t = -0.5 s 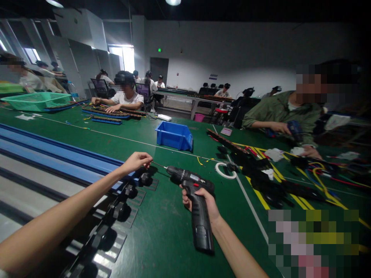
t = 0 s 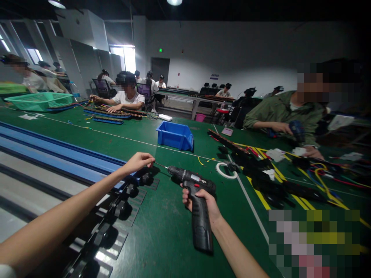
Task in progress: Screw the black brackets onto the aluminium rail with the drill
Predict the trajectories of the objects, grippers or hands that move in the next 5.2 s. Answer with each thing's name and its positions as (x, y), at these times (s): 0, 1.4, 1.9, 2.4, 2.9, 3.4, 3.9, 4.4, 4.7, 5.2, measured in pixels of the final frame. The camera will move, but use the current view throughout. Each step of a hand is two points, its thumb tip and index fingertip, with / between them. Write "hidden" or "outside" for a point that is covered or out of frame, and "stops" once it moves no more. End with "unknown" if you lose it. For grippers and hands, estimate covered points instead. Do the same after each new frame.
left hand: (155, 160)/(155, 164) (151, 177)/(141, 178) stops

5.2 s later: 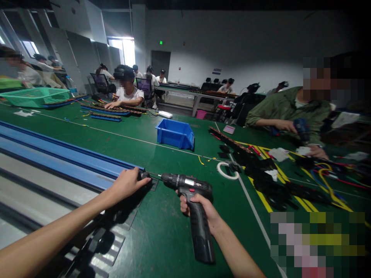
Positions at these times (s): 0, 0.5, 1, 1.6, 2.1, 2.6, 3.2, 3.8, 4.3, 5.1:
black cordless drill: (195, 205) (195, 205) (197, 204) (197, 203) (196, 213) (198, 222) (196, 205) (191, 229) (191, 235) (191, 235)
left hand: (149, 178)/(139, 178) (149, 178)/(139, 178) (150, 179)/(139, 178) (153, 174)/(147, 170) (213, 178)/(216, 173) (226, 188)/(228, 187) (148, 157)/(147, 156) (137, 174)/(137, 173) (138, 177)/(137, 177) (138, 178)/(137, 178)
right hand: (191, 198)/(182, 193) (190, 199)/(180, 193) (194, 196)/(182, 190) (194, 193)/(185, 186) (194, 192)/(189, 188) (198, 189)/(191, 190) (194, 195)/(185, 188) (189, 217)/(177, 208) (188, 222)/(176, 211) (189, 223)/(176, 212)

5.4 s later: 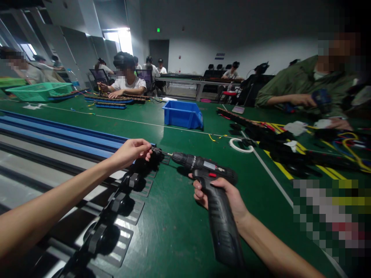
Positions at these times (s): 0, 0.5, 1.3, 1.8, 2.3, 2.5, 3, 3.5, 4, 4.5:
left hand: (154, 146)/(151, 150) (151, 153)/(151, 147) stops
right hand: (211, 182)/(196, 176) (217, 184)/(199, 178) (214, 185)/(197, 180) (212, 184)/(197, 179) (210, 184)/(197, 179) (209, 183)/(198, 180) (208, 184)/(202, 185) (208, 183)/(198, 182) stops

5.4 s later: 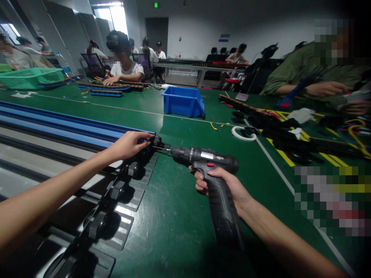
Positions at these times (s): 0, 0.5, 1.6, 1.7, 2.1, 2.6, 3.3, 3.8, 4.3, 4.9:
black cordless drill: (216, 182) (215, 183) (218, 186) (219, 188) (225, 191) (213, 184) (210, 174) stops
left hand: (150, 143)/(156, 136) (151, 143)/(156, 137) (149, 146)/(157, 133) (149, 146)/(157, 133) (148, 147)/(156, 134) (145, 138)/(145, 139) (137, 138)/(131, 145) stops
right hand: (208, 171)/(199, 170) (208, 172)/(198, 170) (207, 172)/(195, 170) (208, 174)/(196, 171) (219, 170)/(206, 163) (212, 163)/(203, 166) (170, 150)/(175, 149) (151, 148)/(155, 145) (151, 148)/(155, 145) (146, 142)/(156, 131)

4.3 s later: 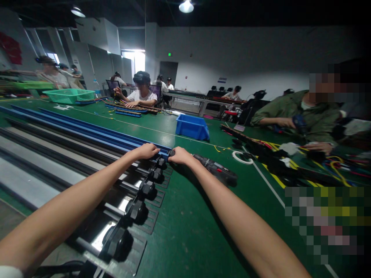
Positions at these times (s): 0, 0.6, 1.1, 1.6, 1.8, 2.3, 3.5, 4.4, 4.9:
right hand: (170, 160)/(172, 159) (168, 155)/(175, 147) (167, 157)/(172, 148) (167, 157)/(172, 148) (167, 157)/(172, 148) (168, 155)/(175, 146) outside/(99, 248) outside/(100, 250) outside/(112, 256)

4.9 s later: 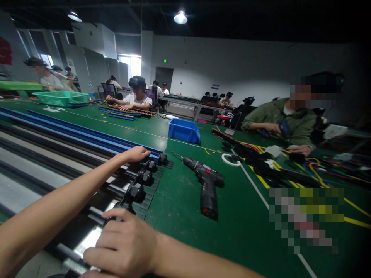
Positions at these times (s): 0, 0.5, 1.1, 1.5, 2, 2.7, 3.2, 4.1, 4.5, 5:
black bracket with knob: hidden (157, 179) (159, 176) (161, 175) (163, 175) hidden hidden hidden hidden (169, 173)
left hand: (152, 153)/(144, 159) (152, 153)/(145, 159) (152, 152)/(144, 159) (152, 152)/(144, 159) (152, 152)/(145, 159) (152, 152)/(145, 159) (150, 151)/(143, 157) (144, 150)/(139, 154) stops
right hand: outside/(92, 259) (153, 174)/(153, 177) (158, 174)/(158, 175) (160, 173)/(160, 174) (162, 173)/(163, 173) (160, 167)/(162, 161) (158, 170)/(161, 159) (154, 170)/(155, 160) (162, 170)/(167, 165) (169, 176)/(171, 174)

